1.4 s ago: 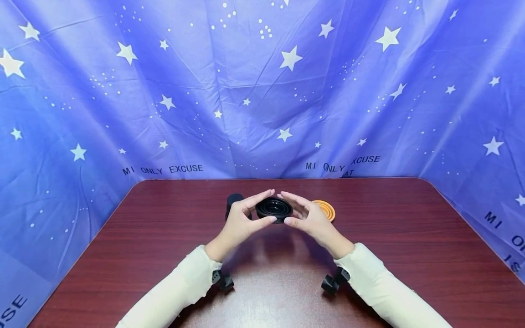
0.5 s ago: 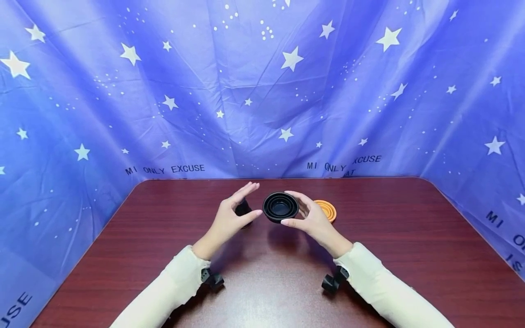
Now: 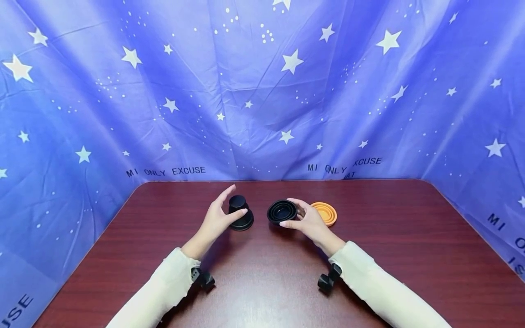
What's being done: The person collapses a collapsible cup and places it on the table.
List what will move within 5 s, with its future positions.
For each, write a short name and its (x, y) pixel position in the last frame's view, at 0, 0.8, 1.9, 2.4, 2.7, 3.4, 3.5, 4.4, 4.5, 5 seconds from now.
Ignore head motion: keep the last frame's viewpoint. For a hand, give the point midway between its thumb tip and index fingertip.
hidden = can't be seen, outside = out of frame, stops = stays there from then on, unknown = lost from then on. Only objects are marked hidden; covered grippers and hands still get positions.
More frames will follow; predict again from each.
black collapsible cup: (240, 212) (240, 209) (239, 208) (238, 210) (239, 204) (264, 207) (267, 208) (274, 210) (275, 210) (272, 221)
left hand: (244, 197) (243, 201) (243, 202) (242, 202) (243, 197) (265, 203) (267, 205) (269, 210) (269, 207) (273, 202)

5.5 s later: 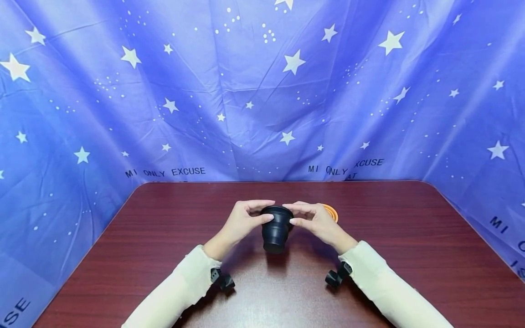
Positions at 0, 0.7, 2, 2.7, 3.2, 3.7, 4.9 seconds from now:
black collapsible cup: (276, 228) (277, 226) (285, 214) (286, 216) (286, 218) (280, 222) (288, 213)
right hand: (290, 215) (287, 211) (297, 201) (297, 201) (296, 204) (293, 206) (298, 202)

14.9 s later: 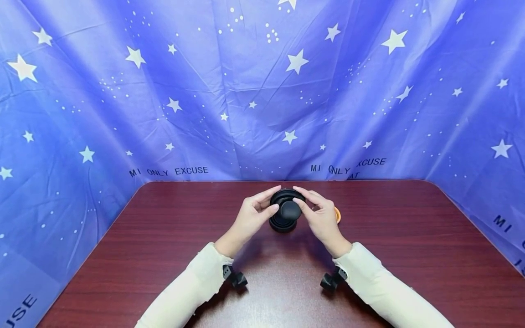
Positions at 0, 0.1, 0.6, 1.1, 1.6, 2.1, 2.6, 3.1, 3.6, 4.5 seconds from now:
right hand: (299, 195) (299, 195) (294, 197) (292, 202) (297, 198) (293, 201) (290, 205) (297, 197) (295, 197) (300, 194)

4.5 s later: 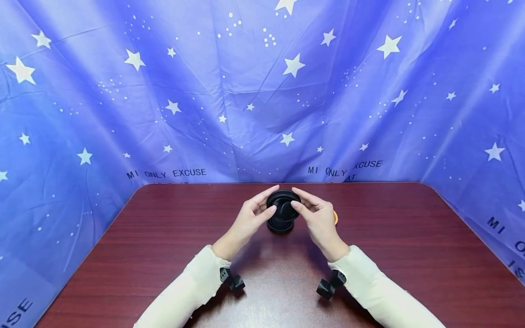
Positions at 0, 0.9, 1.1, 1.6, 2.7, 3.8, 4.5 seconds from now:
left hand: (281, 197) (281, 197) (281, 198) (283, 203) (280, 199) (282, 205) (283, 209)
right hand: (296, 196) (294, 198) (292, 200) (289, 205) (296, 199) (293, 207) (288, 211)

